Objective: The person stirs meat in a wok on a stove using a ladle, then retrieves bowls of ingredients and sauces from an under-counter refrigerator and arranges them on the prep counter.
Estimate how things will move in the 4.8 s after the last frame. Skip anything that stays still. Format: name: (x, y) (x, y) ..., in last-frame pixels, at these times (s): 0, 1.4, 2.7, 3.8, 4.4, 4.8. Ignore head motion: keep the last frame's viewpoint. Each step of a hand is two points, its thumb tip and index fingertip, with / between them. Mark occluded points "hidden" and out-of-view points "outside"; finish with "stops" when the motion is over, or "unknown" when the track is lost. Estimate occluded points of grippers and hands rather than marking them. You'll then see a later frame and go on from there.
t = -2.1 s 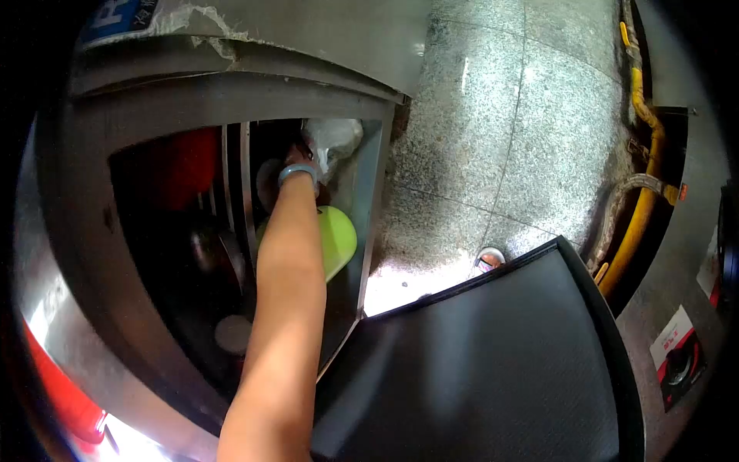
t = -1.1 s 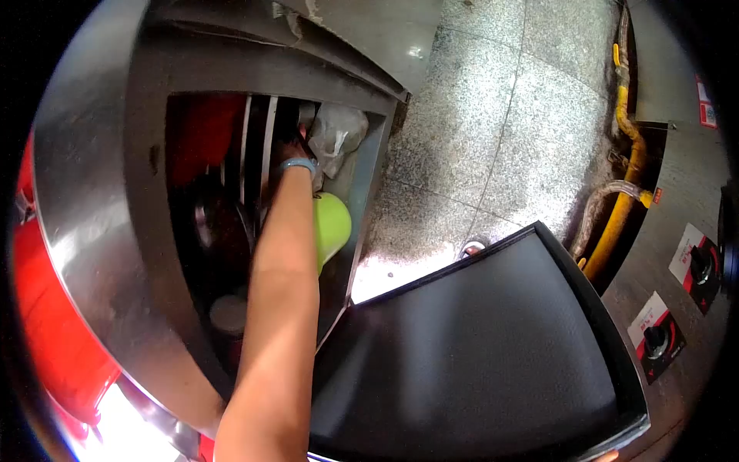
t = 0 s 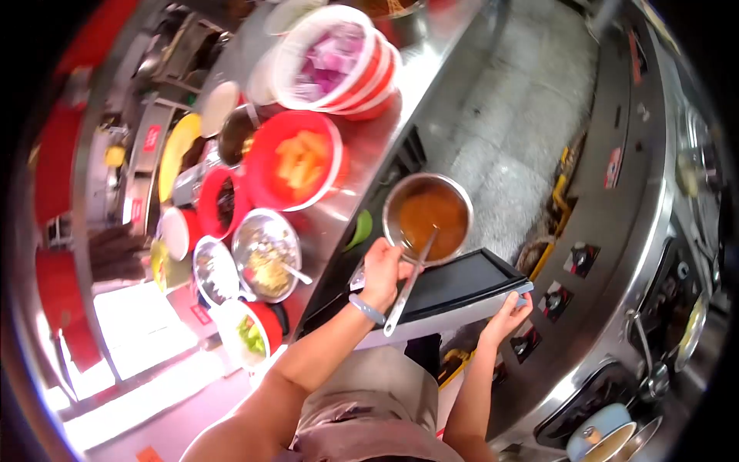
steel pot of brown sauce with ladle: (428, 218) (229, 353) outside outside stops
stack of red paper bowls with chopped light-green vegetables: hidden outside outside outside outside (508, 25)
left hand: (400, 243)/(401, 245) (201, 388)/(200, 392) outside (471, 31)/(464, 30) outside (498, 45)/(487, 37)
right hand: (515, 290)/(524, 287) (352, 281)/(352, 280) outside outside outside/(476, 0) (530, 51)/(525, 52)

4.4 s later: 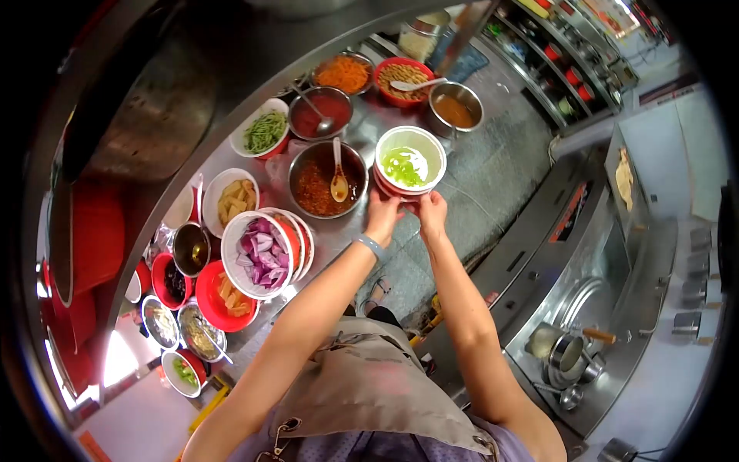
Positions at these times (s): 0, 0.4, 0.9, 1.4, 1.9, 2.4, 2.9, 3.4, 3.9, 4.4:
stack of red paper bowls with chopped light-green vegetables: (410, 163) (420, 243) (346, 315) (344, 320) (382, 258) (388, 201) (374, 178) (370, 173) (375, 163) (382, 148)
steel fridge door with dark lining: hidden (393, 251) (393, 251) (419, 230) (470, 248) (471, 240) (462, 225) stops
red paper bowl of pickled green beans: hidden hidden hidden hidden (404, 181) (404, 181) (404, 181) (394, 172) (395, 166) (395, 163)
left hand: (404, 199)/(392, 187) (400, 259)/(400, 241) (326, 329)/(324, 314) (327, 325)/(323, 315) (373, 265)/(372, 261) (386, 213)/(387, 210) (371, 196)/(369, 187) (366, 190)/(364, 180) (371, 179)/(372, 174) (376, 162)/(378, 155)
right hand: (423, 192)/(418, 192) (426, 265)/(423, 260) (350, 267)/(330, 271) (370, 283)/(349, 284) (477, 333)/(480, 329) (487, 316)/(486, 321) (407, 210)/(406, 210) (388, 174)/(385, 175) (397, 166)/(398, 165) (399, 172)/(398, 173)

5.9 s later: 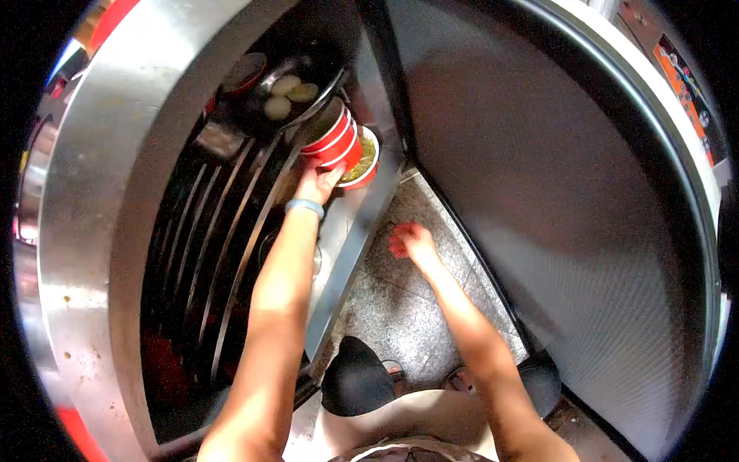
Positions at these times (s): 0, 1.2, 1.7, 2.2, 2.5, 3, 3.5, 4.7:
stack of red paper bowls with chopped light-green vegetables: (333, 137) hidden hidden hidden (366, 158) stops
steel pot of chili sauce with white spoon: hidden hidden hidden outside (385, 423) (322, 395) hidden (170, 302)

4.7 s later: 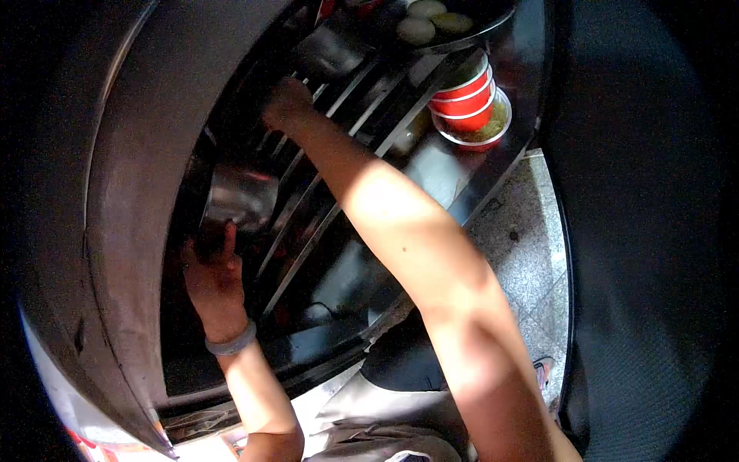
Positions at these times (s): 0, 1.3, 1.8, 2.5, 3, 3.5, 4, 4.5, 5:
steel pot of chili sauce with white spoon: (240, 196) (219, 210) (225, 213) (230, 135) (253, 91) hidden hidden hidden hidden
metal tray of dark green vegetables: hidden (265, 116) (260, 118) (289, 154) (290, 148) (269, 148) hidden hidden hidden
left hand: (188, 240)/(200, 218) (209, 233)/(199, 218) (200, 244)/(196, 228) (196, 148)/(205, 142) (243, 111)/(243, 94) (242, 221)/(255, 199) (348, 365)/(354, 351) (318, 367)/(324, 347) (318, 446)/(346, 400)
right hand: (273, 104)/(277, 104) (297, 129)/(288, 111) (291, 117)/(290, 109) (319, 112)/(330, 124) (317, 111)/(329, 127) (290, 121)/(302, 124) (238, 204)/(253, 211) (218, 221)/(224, 211) (200, 235)/(202, 249)

